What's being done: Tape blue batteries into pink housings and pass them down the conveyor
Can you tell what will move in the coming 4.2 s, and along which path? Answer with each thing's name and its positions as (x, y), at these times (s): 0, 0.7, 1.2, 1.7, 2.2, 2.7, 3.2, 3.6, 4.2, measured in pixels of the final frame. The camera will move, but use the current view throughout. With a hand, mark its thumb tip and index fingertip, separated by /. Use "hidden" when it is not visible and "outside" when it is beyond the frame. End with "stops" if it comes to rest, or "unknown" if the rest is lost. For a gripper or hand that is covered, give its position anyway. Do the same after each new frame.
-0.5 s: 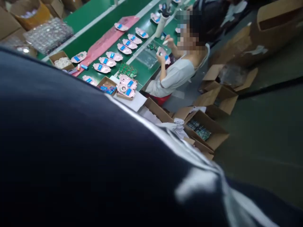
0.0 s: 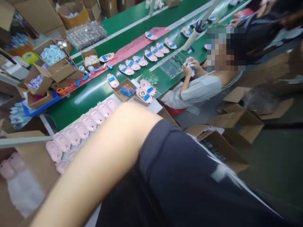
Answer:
pink plastic housing: (122, 127) (122, 127) (122, 127) (122, 127) (122, 127) (122, 127) (130, 122) stops
small white tape roll: (142, 93) (138, 94) (122, 110) (114, 124) (105, 134) (110, 130) (103, 149) (105, 143) (106, 149)

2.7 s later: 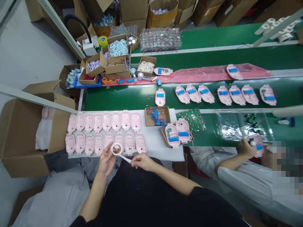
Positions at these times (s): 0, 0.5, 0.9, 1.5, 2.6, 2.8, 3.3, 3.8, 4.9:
small white tape roll: (116, 149) (97, 163) (100, 158) (95, 163) (113, 147) (116, 150) (106, 159) hidden (102, 167)
blue battery with wires: hidden hidden hidden hidden hidden hidden hidden (152, 112) (110, 167)
left hand: (112, 151)/(112, 143) (92, 163)/(95, 151) (96, 162)/(100, 150) (94, 166)/(98, 152) (109, 145)/(109, 138) (113, 146)/(114, 142) (105, 156)/(107, 148) unknown
right hand: (131, 165)/(131, 164) (134, 153)/(134, 152) (132, 153)/(134, 151) (130, 156)/(132, 153) (154, 116)/(155, 114) (156, 115)/(157, 113) (156, 115)/(156, 113) (152, 113)/(154, 111) (108, 168)/(110, 156)

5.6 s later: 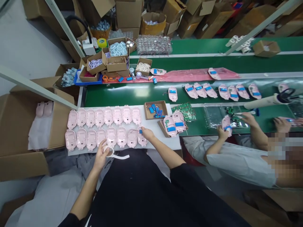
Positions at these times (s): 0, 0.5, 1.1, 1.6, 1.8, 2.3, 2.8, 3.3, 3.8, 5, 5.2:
small white tape roll: (109, 151) (110, 148) (117, 134) (123, 135) (122, 141) (120, 139) (118, 143) (115, 146) (112, 144) (101, 136) (107, 134)
blue battery with wires: hidden hidden hidden hidden hidden (151, 114) (152, 108) (121, 144) (147, 117) (136, 113) (136, 113)
left hand: (109, 146)/(106, 139) (110, 144)/(107, 137) (112, 134)/(114, 126) (123, 134)/(118, 125) (121, 138)/(116, 131) (118, 136)/(116, 130) (117, 143)/(115, 134) (117, 149)/(116, 135) (110, 141)/(107, 135) (95, 136)/(98, 129) (102, 133)/(103, 127)
right hand: (142, 134)/(142, 130) (142, 133)/(139, 133) (130, 144)/(129, 147) (152, 113)/(151, 114) (152, 108)/(153, 107) (152, 115)/(154, 114) (150, 112)/(150, 109) (123, 150)/(118, 142) (142, 119)/(141, 116) (116, 145)/(115, 150) (124, 148)/(123, 151)

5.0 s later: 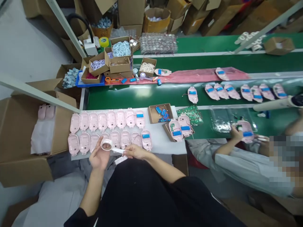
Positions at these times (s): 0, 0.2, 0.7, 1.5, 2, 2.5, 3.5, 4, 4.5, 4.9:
small white tape roll: (107, 145) (112, 143) (121, 148) (121, 156) (119, 153) (114, 155) (125, 122) (130, 129) stops
blue battery with wires: hidden hidden (161, 107) (128, 157) (144, 120) (132, 111) (147, 114) (130, 113) (128, 114) (126, 115)
left hand: (101, 146)/(104, 138) (108, 143)/(109, 135) (116, 149)/(113, 140) (120, 154)/(121, 143) (118, 151)/(116, 143) (113, 145)/(115, 145) (128, 118)/(128, 119) (134, 123)/(133, 124) stops
right hand: (122, 155)/(122, 159) (130, 157)/(129, 160) (159, 109)/(160, 108) (128, 160)/(125, 149) (140, 123)/(139, 119) (132, 112)/(132, 110) (144, 118)/(147, 119) (134, 116)/(131, 115) (132, 116)/(130, 115) (131, 117)/(129, 116)

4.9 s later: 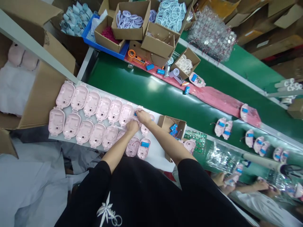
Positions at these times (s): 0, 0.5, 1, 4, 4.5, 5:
small white tape roll: (133, 128) (129, 132) (111, 161) hidden hidden hidden
blue battery with wires: (136, 113) (136, 114) (143, 117) stops
crumpled white packing paper: hidden hidden hidden outside (62, 191) (50, 191)
left hand: (138, 125)/(137, 125) (136, 130)/(136, 127) (104, 156)/(108, 144) unknown
right hand: (139, 116)/(137, 114) (140, 121)/(136, 115) (129, 188)/(123, 183) (16, 215)/(22, 212) (53, 186)/(55, 185) (52, 194)/(55, 192)

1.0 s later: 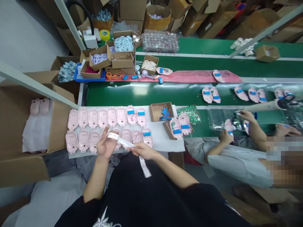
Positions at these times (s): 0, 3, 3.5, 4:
crumpled white packing paper: hidden outside (92, 222) (81, 221)
right hand: (130, 149)/(129, 154) outside (83, 218)/(85, 218) (84, 226)/(86, 223)

